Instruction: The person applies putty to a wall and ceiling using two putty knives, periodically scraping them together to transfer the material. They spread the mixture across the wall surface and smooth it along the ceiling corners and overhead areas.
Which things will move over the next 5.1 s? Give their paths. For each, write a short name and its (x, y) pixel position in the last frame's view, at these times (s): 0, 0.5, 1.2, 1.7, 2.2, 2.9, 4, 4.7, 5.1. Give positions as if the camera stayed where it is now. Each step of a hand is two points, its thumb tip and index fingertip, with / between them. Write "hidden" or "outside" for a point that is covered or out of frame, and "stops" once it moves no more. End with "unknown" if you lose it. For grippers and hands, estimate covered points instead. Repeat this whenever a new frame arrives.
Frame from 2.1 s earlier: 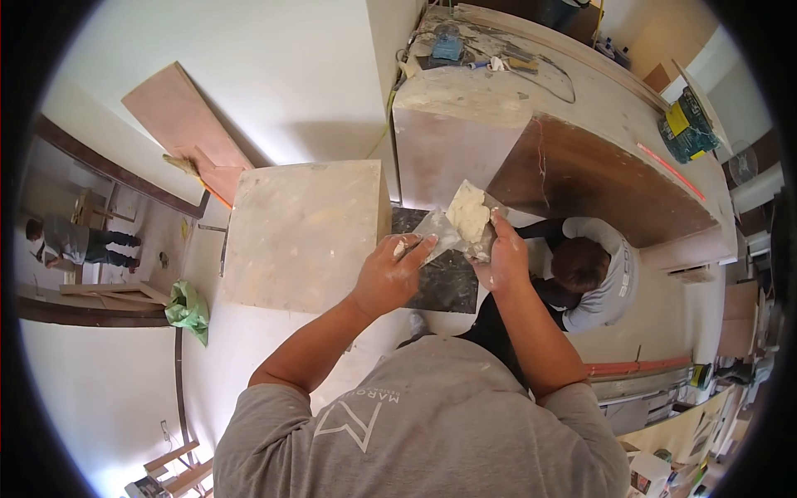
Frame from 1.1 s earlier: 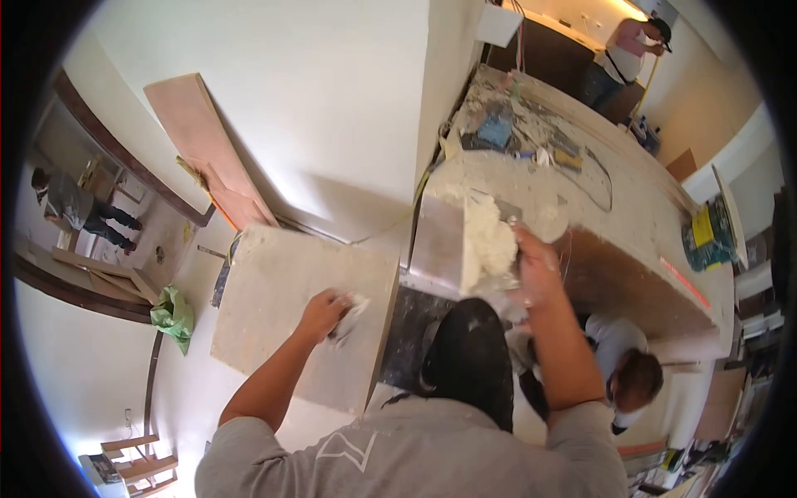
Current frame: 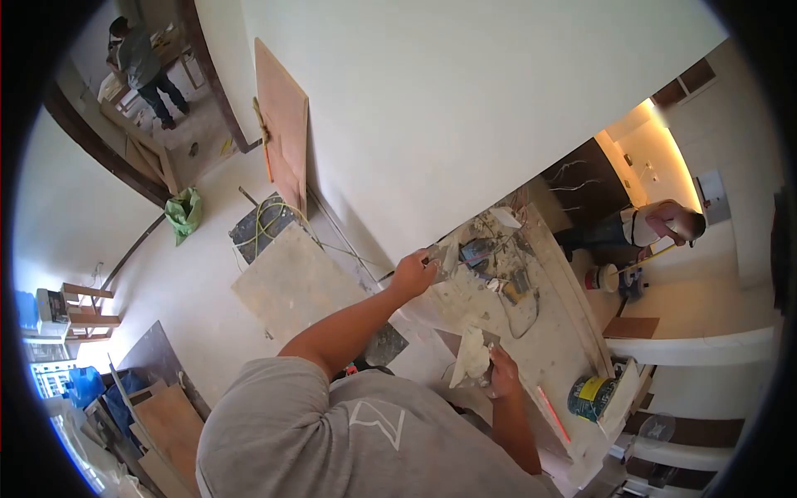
smeared metal putty knife: (437, 263) (384, 265) (389, 251) (389, 216) (396, 211) (375, 192) (387, 198) (444, 170) (415, 189)
metal putty knife loaded with putty: (474, 359) (479, 349) (462, 285) (504, 268) (514, 298) (507, 297) (512, 297) (513, 302) (507, 295)
left hand: (436, 264)/(431, 260) (378, 270)/(374, 265) (379, 248)/(392, 242) (384, 227)/(394, 224) (390, 216)/(390, 208) (371, 183)/(372, 182) (377, 186)/(379, 186) (441, 148)/(443, 154) (403, 183)/(410, 176)
right hand: (491, 349)/(479, 341) (495, 347)/(483, 338) (489, 275)/(471, 269) (526, 264)/(510, 252) (526, 297)/(521, 285) (520, 298)/(511, 285) (523, 296)/(516, 285) (528, 299)/(520, 289) (520, 296)/(512, 283)

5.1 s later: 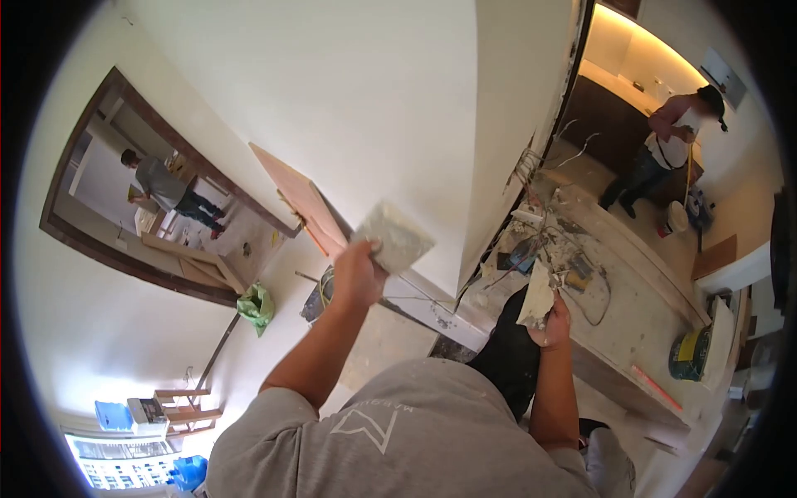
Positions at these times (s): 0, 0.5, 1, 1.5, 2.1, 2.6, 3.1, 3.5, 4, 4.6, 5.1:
smeared metal putty knife: (391, 239) (437, 299) (325, 189) hidden (425, 288) (462, 299) (455, 278) (375, 250) (397, 289) (409, 284) (391, 284)
metal putty knife loaded with putty: (538, 296) (479, 272) (500, 278) (527, 312) (540, 273) (552, 249) (512, 302) (474, 289) (445, 308) (428, 309) (421, 299)
left hand: (375, 240)/(384, 228) (420, 316)/(439, 297) (312, 217)/(322, 196) unknown
right hand: (551, 292)/(539, 282) (501, 268)/(484, 257) (535, 279)/(525, 273) (554, 311)/(545, 300) (569, 289)/(560, 277) (565, 285)/(581, 265) (534, 342)/(522, 298) (511, 274)/(486, 274) (476, 284)/(454, 283) (461, 280)/(444, 293) (446, 276)/(439, 278)

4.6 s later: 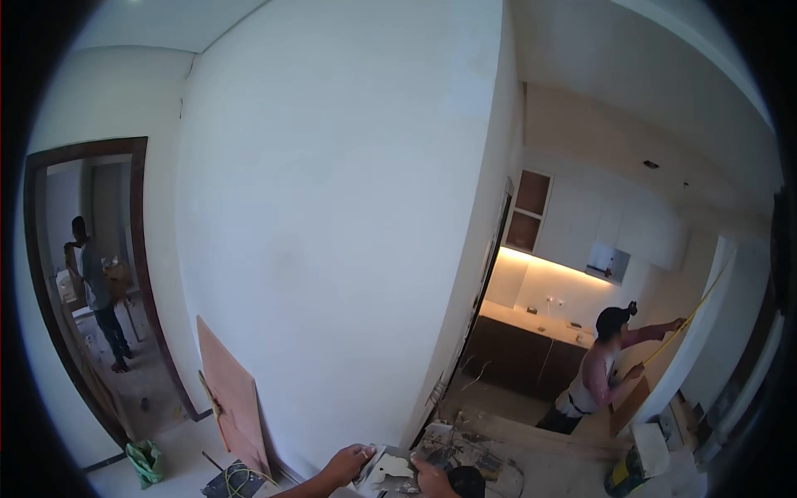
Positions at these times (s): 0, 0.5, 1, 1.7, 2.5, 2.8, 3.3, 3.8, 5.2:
smeared metal putty knife: (371, 463) (359, 461) (305, 465) outside outside outside hidden (154, 422) (239, 230)
metal putty knife loaded with putty: (394, 473) (388, 468) (394, 465) (390, 469) (381, 495) (394, 496) (341, 454) (271, 397) (290, 245)
left hand: (374, 452)/(369, 455) (358, 449)/(356, 454) (304, 450)/(292, 453) outside outside unknown
right hand: (416, 452)/(405, 462) (407, 450)/(400, 454) (407, 448)/(395, 451) (401, 450)/(389, 454) (384, 479)/(372, 488) (393, 478)/(384, 487) (340, 435)/(337, 447) (281, 380)/(269, 385) (308, 233)/(299, 248)

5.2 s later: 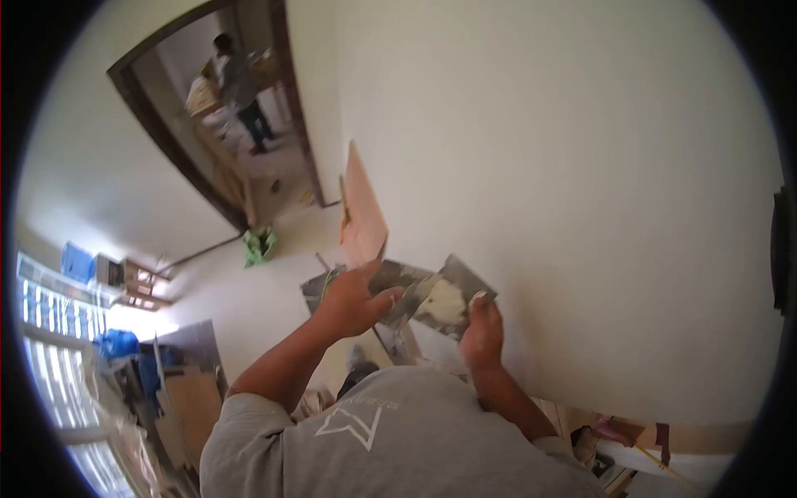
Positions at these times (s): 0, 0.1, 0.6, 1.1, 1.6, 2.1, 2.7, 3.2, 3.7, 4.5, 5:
smeared metal putty knife: (396, 285) (399, 285) hidden hidden hidden hidden hidden hidden hidden (672, 342) (399, 309)
metal putty knife loaded with putty: (451, 298) (450, 295) (627, 416) (624, 448) (633, 439) (615, 435) (605, 424) (593, 425) (593, 433) (581, 468) (525, 349)
left hand: (394, 296)/(381, 283) (402, 288)/(393, 269) unknown
right hand: (473, 300)/(459, 295) (472, 303)/(465, 299) (653, 425)/(652, 401) (633, 466)/(638, 446) (644, 454)/(647, 434) (622, 449)/(623, 434) (612, 437)/(610, 424) (600, 438)/(602, 422) (600, 446)/(602, 430) (619, 459)/(606, 448) (567, 349)/(536, 333)

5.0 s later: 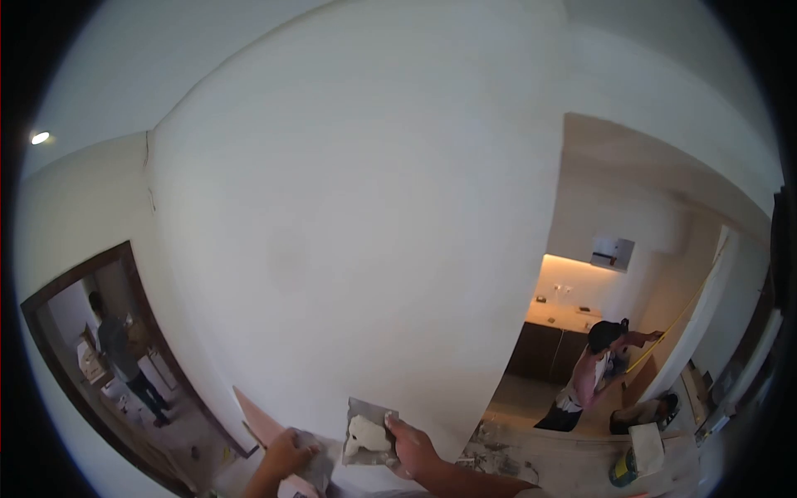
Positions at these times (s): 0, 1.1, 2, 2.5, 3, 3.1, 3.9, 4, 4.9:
smeared metal putty knife: (314, 463) (295, 423) (496, 14) (513, 31) (445, 24) (446, 21) (448, 15) (446, 12) (542, 97)
metal putty knife loaded with putty: (371, 432) (354, 437) (365, 439) (360, 438) (359, 438) (363, 441) (379, 448) stops
left hand: (317, 448)/(300, 438) (298, 423)/(286, 413) outside (508, 1)/(497, 15) (450, 8)/(426, 11) outside/(427, 5) outside/(423, 3) outside (509, 94)/(547, 92)
right hand: (389, 415)/(373, 422) (369, 426)/(360, 425) (377, 425)/(363, 428) (370, 426)/(355, 429) (368, 426)/(354, 430) (374, 429)/(359, 433) (389, 435)/(374, 439) stops

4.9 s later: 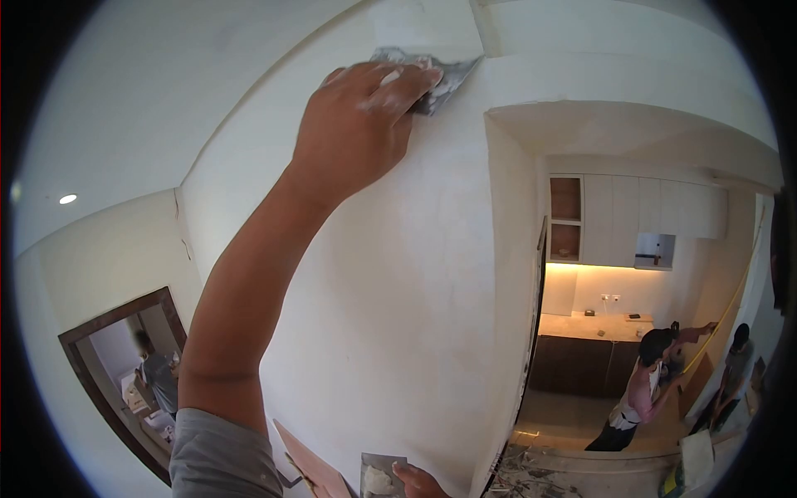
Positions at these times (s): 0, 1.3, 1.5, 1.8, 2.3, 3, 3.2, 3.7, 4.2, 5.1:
smeared metal putty knife: (430, 78) (390, 28) (395, 98) (318, 112) (375, 169) (316, 184) (326, 304) (376, 302) outside outside
metal putty knife loaded with putty: (382, 477) (383, 481) (388, 483) (386, 485) (378, 488) outside outside outside outside outside
left hand: (391, 91)/(431, 71) (358, 42)/(384, 22) (354, 119)/(388, 97) (316, 111)/(293, 111) (377, 144)/(369, 144) (274, 210)/(312, 185) (293, 315)/(339, 327) (351, 331)/(389, 326) (366, 494)/(369, 495) outside
right hand: (394, 465)/(380, 469) (394, 469)/(382, 470) (399, 470)/(388, 470) (397, 473)/(386, 473) (391, 474)/(378, 475) (377, 492)/(367, 491) (380, 496)/(368, 496) outside outside (403, 493)/(395, 496)

